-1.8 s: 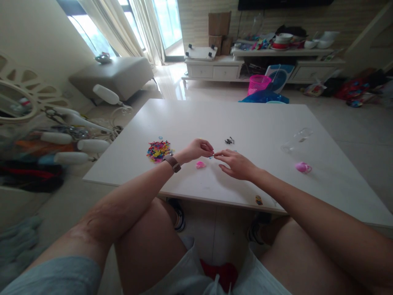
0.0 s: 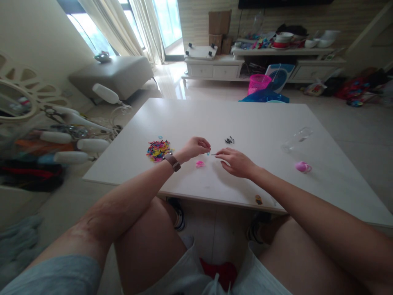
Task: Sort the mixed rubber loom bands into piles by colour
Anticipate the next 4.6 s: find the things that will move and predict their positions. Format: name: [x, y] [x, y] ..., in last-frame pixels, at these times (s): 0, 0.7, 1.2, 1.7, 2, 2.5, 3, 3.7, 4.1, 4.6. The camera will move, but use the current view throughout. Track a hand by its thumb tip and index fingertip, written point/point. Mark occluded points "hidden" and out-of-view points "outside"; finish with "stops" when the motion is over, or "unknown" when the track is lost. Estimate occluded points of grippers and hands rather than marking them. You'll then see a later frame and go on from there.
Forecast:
black loom band: [214, 155] [231, 140] hidden hidden hidden hidden hidden hidden hidden hidden
blue loom band: [208, 153] [210, 151] [214, 152] [234, 147] [235, 151] hidden hidden hidden hidden hidden
left hand: [212, 152]/[210, 149] [210, 152]/[208, 149] [214, 153]/[211, 149] [212, 151]/[210, 148] [209, 151]/[208, 148] [186, 133]/[184, 132] [169, 149]/[167, 148] [169, 156]/[167, 153] [167, 156]/[165, 153] [165, 154]/[164, 152]
right hand: [223, 162]/[213, 159] [232, 145]/[229, 142] [218, 162]/[212, 157] [234, 148]/[231, 149] [236, 152]/[236, 156] stops

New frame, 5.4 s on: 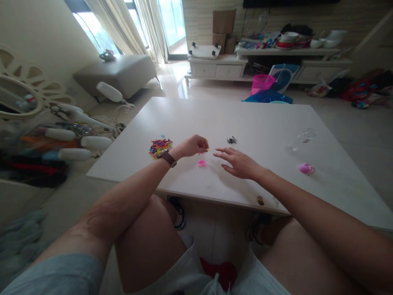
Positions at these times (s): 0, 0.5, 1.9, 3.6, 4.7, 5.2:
yellow loom band: [207, 150] [214, 151] [204, 138] hidden hidden hidden
left hand: [208, 152]/[207, 151] [216, 154]/[215, 152] [207, 137]/[207, 138] unknown
right hand: [223, 165]/[212, 156] [223, 164]/[211, 154] [225, 162]/[216, 150] [228, 160]/[221, 156] [227, 163]/[217, 156] [227, 161]/[216, 152]

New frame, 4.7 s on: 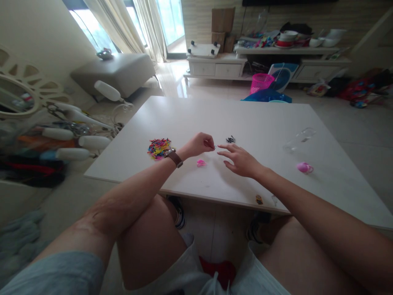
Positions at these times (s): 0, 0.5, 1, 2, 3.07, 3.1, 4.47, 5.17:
blue loom band: [214, 148] [216, 149] [238, 150] hidden hidden hidden hidden hidden
red loom band: hidden hidden hidden hidden hidden hidden [185, 142] [215, 152]
left hand: [214, 150]/[212, 149] [216, 151]/[214, 148] [199, 143]/[201, 141] [172, 135]/[172, 134] [169, 150]/[167, 148] [169, 150]/[167, 148] [186, 145]/[184, 143] [217, 154]/[216, 151]
right hand: [226, 162]/[216, 156] [226, 161]/[215, 151] [240, 151]/[238, 152] [239, 152]/[237, 152] [239, 152]/[238, 154] [239, 152]/[238, 154] [236, 153]/[234, 154] [223, 165]/[211, 153]

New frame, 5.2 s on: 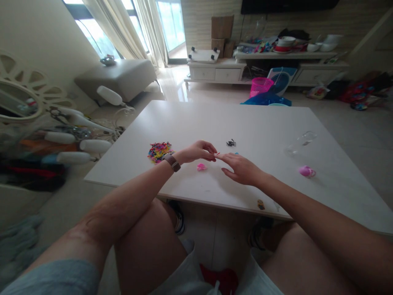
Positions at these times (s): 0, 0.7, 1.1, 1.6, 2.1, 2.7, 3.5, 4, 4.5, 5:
red loom band: [216, 156] [198, 150] [199, 152] hidden hidden hidden hidden hidden hidden hidden
pink loom band: [219, 154] [217, 155] [217, 156] [216, 155] [202, 166] hidden hidden hidden hidden hidden
left hand: [217, 158]/[216, 155] [196, 153]/[197, 150] [199, 151]/[199, 150] [215, 158]/[214, 156] [200, 167]/[202, 166] [174, 143]/[174, 141] [168, 153]/[167, 151] [166, 149]/[166, 149] [167, 153]/[169, 151] [167, 155]/[168, 153]
right hand: [223, 169]/[212, 156] [226, 166]/[216, 155] [225, 167]/[216, 155] [224, 169]/[212, 154] [224, 170]/[212, 158] [225, 169]/[213, 159] [225, 170]/[214, 164] [226, 171]/[215, 165] stops

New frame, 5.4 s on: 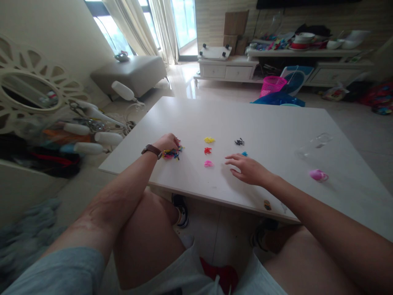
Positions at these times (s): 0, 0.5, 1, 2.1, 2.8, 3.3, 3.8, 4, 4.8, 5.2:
right hand: [232, 170]/[224, 167] [232, 170]/[225, 168] [233, 170]/[226, 169] [233, 171]/[227, 170] [232, 172]/[228, 172] stops

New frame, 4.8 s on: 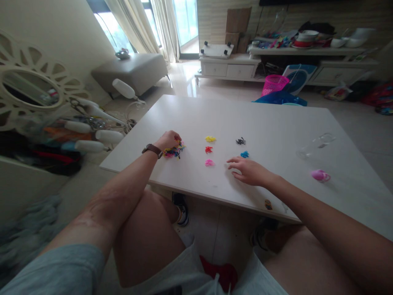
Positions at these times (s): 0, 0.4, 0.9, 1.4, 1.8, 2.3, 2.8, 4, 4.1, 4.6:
dark loom band: hidden hidden hidden hidden hidden hidden hidden [193, 148] [201, 149] [220, 161]
left hand: [178, 145]/[181, 143] [178, 143]/[179, 141] [177, 140]/[178, 139] [175, 149]/[175, 146] [175, 143]/[175, 141] [179, 144]/[181, 140] [178, 142]/[177, 142] [192, 146]/[193, 146] [198, 148]/[200, 149] [216, 158]/[217, 160]
right hand: [233, 173]/[228, 174] [233, 173]/[229, 174] [233, 173]/[229, 173] [233, 173]/[229, 174] [233, 173]/[229, 174] [233, 174]/[229, 175] [233, 174]/[229, 175] [233, 173]/[223, 167] [233, 174]/[222, 165] [232, 175]/[219, 162]

